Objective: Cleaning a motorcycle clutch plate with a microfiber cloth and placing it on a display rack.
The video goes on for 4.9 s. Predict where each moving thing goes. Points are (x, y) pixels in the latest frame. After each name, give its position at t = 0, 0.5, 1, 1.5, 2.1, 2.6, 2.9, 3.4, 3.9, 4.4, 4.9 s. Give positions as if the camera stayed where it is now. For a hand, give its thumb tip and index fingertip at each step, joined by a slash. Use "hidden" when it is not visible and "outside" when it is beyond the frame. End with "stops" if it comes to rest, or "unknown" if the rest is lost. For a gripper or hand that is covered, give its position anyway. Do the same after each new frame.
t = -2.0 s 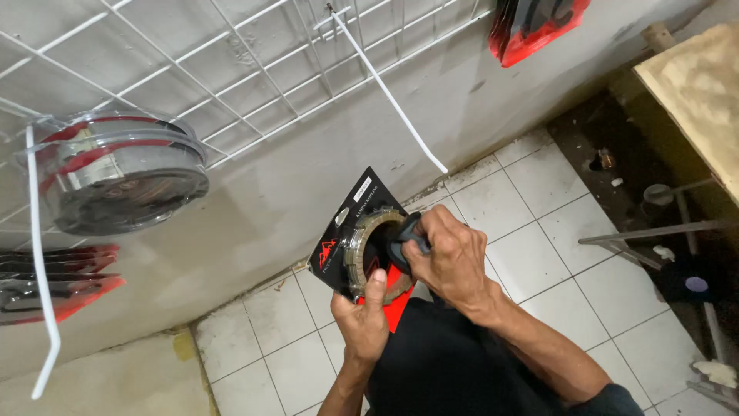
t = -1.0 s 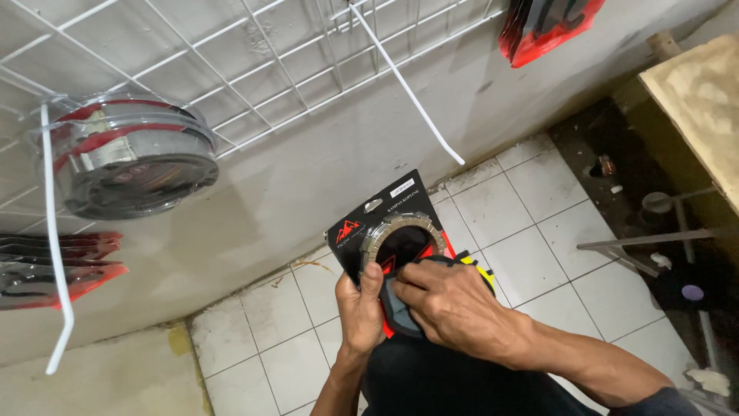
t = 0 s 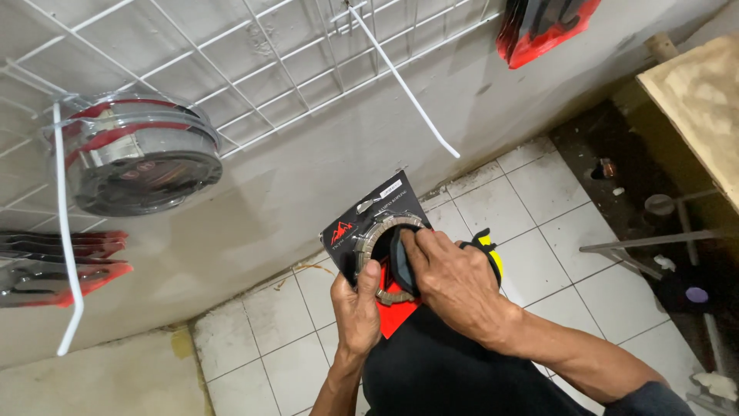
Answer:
clutch plate in black and red blister pack: (383, 250) (389, 251) (398, 254) (391, 248) (390, 253) (389, 253) (391, 258) (400, 261) (388, 267) (384, 264) (381, 267)
yellow and gray microfiber cloth: (433, 263) (411, 268) (414, 295) (414, 291) (417, 266) (404, 277) (415, 282) (419, 284) (452, 260) (436, 268) (468, 295)
left hand: (373, 266)/(383, 272) (377, 272)/(391, 279) (381, 270)/(393, 269) (371, 266)/(384, 266) (376, 267)/(387, 268) (374, 267)/(389, 267) (369, 268)/(386, 256) (360, 282)/(386, 283) (371, 272)/(383, 265) (363, 270)/(379, 258) (347, 270)/(368, 255)
right hand: (418, 261)/(409, 222) (413, 257)/(410, 261) (399, 288)/(395, 285) (403, 286)/(397, 279) (398, 269)/(391, 253) (398, 272)/(393, 267) (415, 264)/(407, 254) (397, 305)/(391, 297) (421, 268)/(413, 243) (448, 254)/(439, 259) (464, 261)/(468, 277)

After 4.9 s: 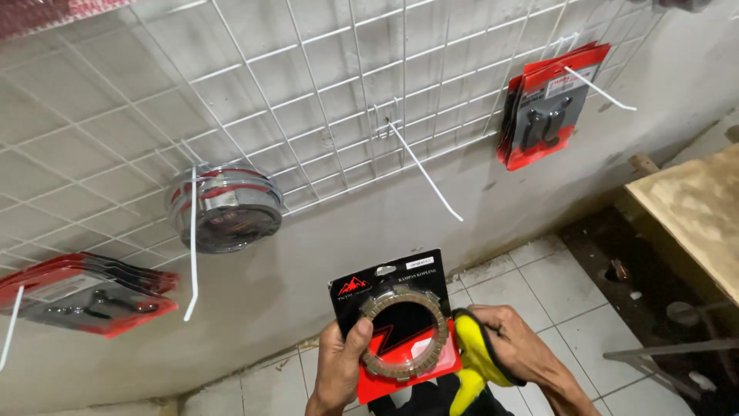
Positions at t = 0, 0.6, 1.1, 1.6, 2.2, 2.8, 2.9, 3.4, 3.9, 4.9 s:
clutch plate in black and red blister pack: (396, 327) (429, 307) (457, 288) (462, 279) (401, 354) (375, 336) (385, 337) (381, 333) (382, 312) (378, 314)
yellow and gray microfiber cloth: (476, 364) (493, 359) (517, 348) (523, 350) (476, 411) (486, 345) (448, 346) (381, 338) (377, 355) (464, 351)
left hand: (366, 324)/(385, 315) (377, 324)/(406, 294) (396, 273)/(415, 240) (400, 248)/(420, 225) (342, 324)/(361, 315) (326, 319)/(364, 305) (341, 320)/(382, 308) (343, 324)/(386, 312) (342, 317)/(384, 305) (326, 311)/(370, 293)
right hand: (472, 330)/(476, 346) (501, 339)/(476, 320) (523, 317)/(508, 312) (530, 315)/(507, 300) (471, 378)/(457, 375) (500, 316)/(497, 297) (447, 340)/(463, 303) (379, 321)/(388, 298) (391, 368)/(377, 355) (453, 316)/(448, 301)

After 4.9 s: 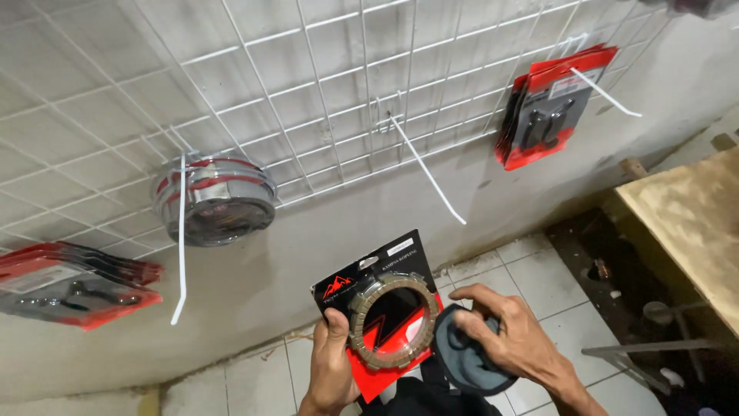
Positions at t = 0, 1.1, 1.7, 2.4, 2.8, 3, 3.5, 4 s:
clutch plate in black and red blister pack: (385, 315) (505, 215) (538, 119) (452, 76) (398, 25) (397, 17) (403, 5) outside
yellow and gray microfiber cloth: (471, 352) (559, 304) (596, 246) (533, 187) (473, 121) (464, 114) (447, 102) (435, 93)
left hand: (330, 312)/(375, 293) (433, 203)/(476, 225) (478, 90)/(529, 90) (372, 37)/(405, 48) outside/(351, 13) outside outside outside
right hand: (460, 316)/(453, 300) (579, 235)/(562, 231) (626, 150)/(609, 151) (547, 103)/(531, 108) (476, 50)/(465, 52) (469, 44)/(459, 47) (451, 38)/(441, 45) (438, 32)/(431, 35)

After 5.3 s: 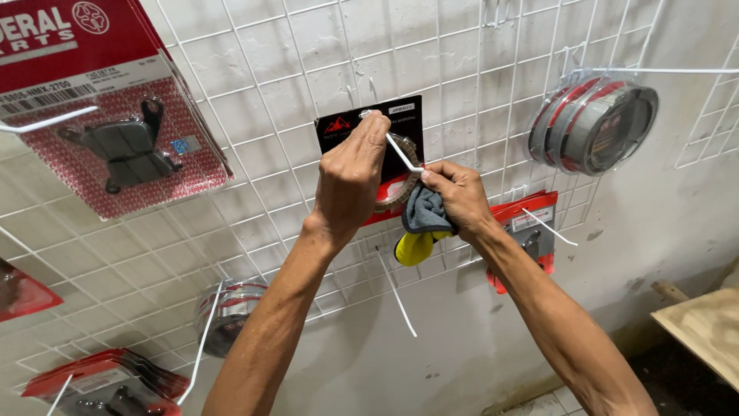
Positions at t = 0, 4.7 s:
clutch plate in black and red blister pack: (383, 164) (322, 222)
yellow and gray microfiber cloth: (423, 220) outside
left hand: (382, 133)/(392, 116) outside
right hand: (422, 175)/(417, 178) outside

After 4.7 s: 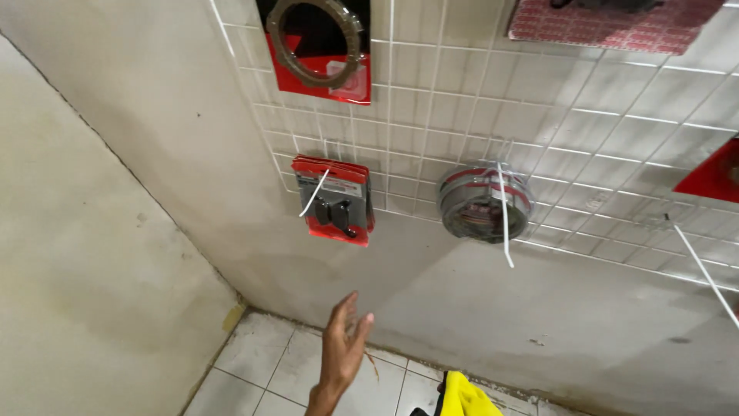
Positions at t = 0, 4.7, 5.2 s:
clutch plate in black and red blister pack: (316, 40) (251, 192) (506, 389)
left hand: (371, 319)/(356, 294) (227, 240)/(228, 216) (482, 413)/(491, 389)

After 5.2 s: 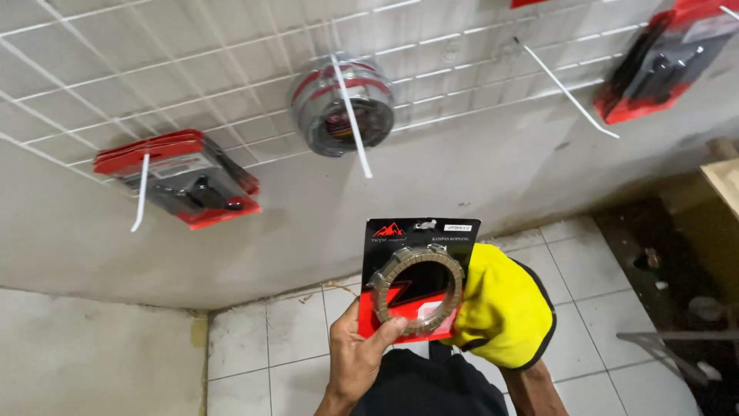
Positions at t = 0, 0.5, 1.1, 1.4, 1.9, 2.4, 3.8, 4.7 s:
yellow and gray microfiber cloth: hidden (559, 322) (486, 319) (466, 313) (461, 310) (506, 292) (505, 264) (525, 259)
clutch plate in black and red blister pack: (418, 281) (452, 308) (443, 267) (424, 266) (411, 273) (454, 246) (442, 232) (460, 234)
left hand: (403, 323)/(400, 296) (429, 317)/(471, 302) (432, 289)/(466, 293) (412, 291)/(445, 285) (409, 303)/(429, 301) (450, 274)/(474, 270) (447, 262)/(465, 254) (464, 261)/(480, 247)

